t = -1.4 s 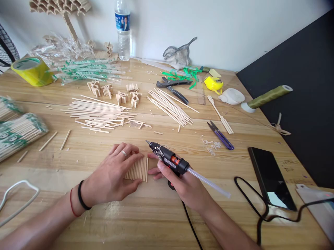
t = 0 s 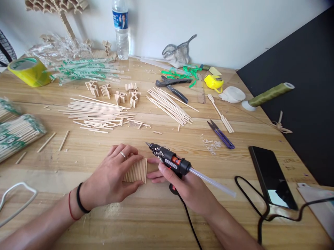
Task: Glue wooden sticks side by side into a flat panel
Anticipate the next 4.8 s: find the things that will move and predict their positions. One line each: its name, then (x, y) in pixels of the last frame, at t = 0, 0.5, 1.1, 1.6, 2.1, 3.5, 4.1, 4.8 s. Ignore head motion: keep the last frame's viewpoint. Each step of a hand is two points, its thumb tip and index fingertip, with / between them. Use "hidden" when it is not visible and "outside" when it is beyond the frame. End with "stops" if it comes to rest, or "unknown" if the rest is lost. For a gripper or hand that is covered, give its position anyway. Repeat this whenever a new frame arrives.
left hand: (141, 178)/(145, 162) (142, 176)/(146, 162) (142, 178)/(145, 162) (141, 177)/(145, 164) (141, 180)/(145, 163) (134, 170)/(142, 156) (130, 165)/(140, 161) (131, 164)/(126, 155)

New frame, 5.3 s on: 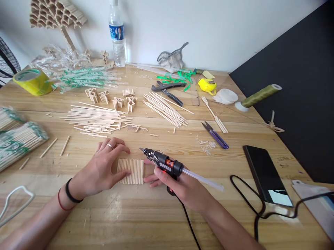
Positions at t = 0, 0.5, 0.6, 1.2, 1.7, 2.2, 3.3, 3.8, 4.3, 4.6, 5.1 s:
black hot glue gun: (164, 162) (163, 163) (164, 163) (164, 163) (164, 163) (164, 162) (165, 162) (164, 163) (163, 163) (164, 163) (177, 155)
flat panel of glued wooden sticks: (130, 172) (130, 172) (130, 172) (130, 172) (130, 172) (131, 172) (132, 172) (132, 173) (132, 173) (129, 170) (119, 151)
left hand: (129, 168)/(130, 155) (133, 181)/(138, 161) (133, 180)/(139, 161) (134, 180)/(140, 161) (132, 180)/(140, 162) (137, 180)/(139, 163) (138, 179)/(144, 162) (138, 181)/(145, 162) (138, 179)/(144, 163) (135, 177)/(139, 161) (119, 158)/(123, 145)
right hand: (155, 167)/(146, 160) (154, 168)/(147, 163) (154, 167)/(148, 164) (154, 167)/(147, 161) (153, 167)/(147, 161) (154, 167)/(148, 163) (154, 165)/(147, 161) (153, 167)/(147, 163) (152, 167)/(144, 161) (153, 166)/(143, 162) (166, 157)/(160, 162)

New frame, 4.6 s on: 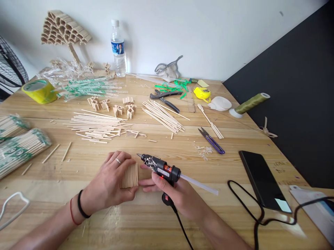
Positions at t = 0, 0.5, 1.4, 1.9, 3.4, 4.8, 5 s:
black hot glue gun: (161, 168) (174, 161) (171, 172) (172, 176) (170, 183) stops
flat panel of glued wooden sticks: (128, 176) (118, 156) (125, 162) (127, 166) stops
left hand: (134, 183)/(138, 166) (119, 163)/(123, 151) (130, 173)/(130, 148) (131, 181)/(131, 152) (131, 179)/(132, 155) stops
right hand: (151, 171)/(142, 168) (163, 162)/(157, 167) (157, 176)/(160, 184) (156, 180)/(156, 183) (154, 190)/(163, 196) stops

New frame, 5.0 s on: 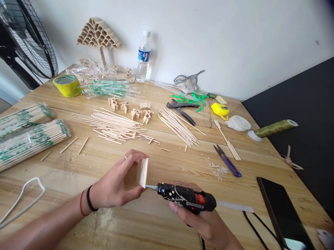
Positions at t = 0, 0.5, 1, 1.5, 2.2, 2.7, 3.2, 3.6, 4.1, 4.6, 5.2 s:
black hot glue gun: (186, 197) (186, 198) (187, 197) (188, 196) (187, 197) (188, 195) (188, 193) (188, 192) stops
left hand: (142, 185)/(150, 160) (142, 185)/(150, 159) (144, 186)/(151, 161) (142, 188)/(152, 162) (142, 187)/(152, 162) (142, 188)/(153, 162) (141, 189)/(153, 163) (141, 189)/(154, 164) (141, 190)/(155, 165) stops
right hand: (170, 200)/(174, 209) (170, 202)/(175, 211) (170, 202)/(174, 210) (170, 199)/(179, 210) (170, 198)/(173, 208) (170, 196)/(173, 207) (170, 193)/(175, 205) (171, 193)/(173, 202) (171, 191)/(174, 201) (172, 191)/(171, 195) (172, 190)/(173, 199)

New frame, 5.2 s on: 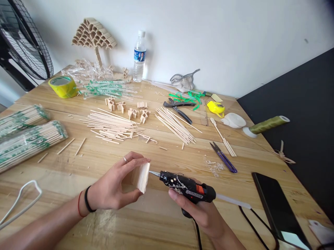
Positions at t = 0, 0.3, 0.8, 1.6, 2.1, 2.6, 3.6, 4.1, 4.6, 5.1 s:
black hot glue gun: (187, 187) (186, 187) (186, 187) (187, 186) (189, 185) (188, 182) (183, 177) (184, 178) (187, 173) (187, 174)
flat panel of glued wooden sticks: (141, 177) (141, 177) (141, 177) (141, 178) (141, 179) (141, 176) (74, 146) (72, 148) (111, 162) (156, 192)
left hand: (138, 189)/(153, 164) (138, 190)/(152, 165) (138, 190)/(153, 164) (138, 190)/(154, 166) (137, 191)/(154, 166) (139, 189)/(152, 163) (76, 152)/(85, 136) (75, 150)/(88, 139) (108, 171)/(118, 149) (152, 202)/(167, 180)
right hand: (169, 187)/(171, 197) (169, 187)/(166, 191) (170, 187)/(168, 191) (171, 185)/(171, 193) (171, 184)/(173, 194) (171, 181)/(171, 188) (170, 176)/(177, 186) (171, 177)/(180, 188) (172, 175)/(172, 184) (166, 187)/(162, 185)

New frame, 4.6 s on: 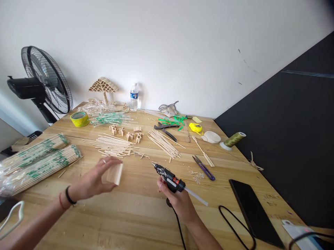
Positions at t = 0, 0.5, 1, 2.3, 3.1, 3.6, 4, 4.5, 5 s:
black hot glue gun: (169, 178) (167, 177) (170, 176) (164, 181) (163, 181) (163, 181) (166, 180) (165, 183) (164, 185)
flat panel of glued wooden sticks: (115, 174) (147, 193) (140, 188) (141, 194) (141, 196) (141, 196) (140, 195) (139, 190) (139, 190)
short wooden stick: hidden hidden (155, 190) (151, 197) (151, 198) (150, 198) (150, 197) (149, 191) (149, 192)
left hand: (112, 181)/(120, 163) (146, 203)/(154, 182) (142, 198)/(147, 177) (142, 205)/(148, 184) (142, 207)/(149, 185) (142, 208)/(149, 185) (143, 207)/(149, 184) (144, 202)/(150, 177) (143, 203)/(149, 179)
right hand: (158, 180)/(161, 189) (152, 185)/(152, 188) (156, 182)/(160, 183) (151, 185)/(155, 189) (151, 185)/(155, 190) (151, 185)/(154, 191) (152, 183)/(154, 187) (146, 198)/(150, 176) (145, 198)/(149, 179)

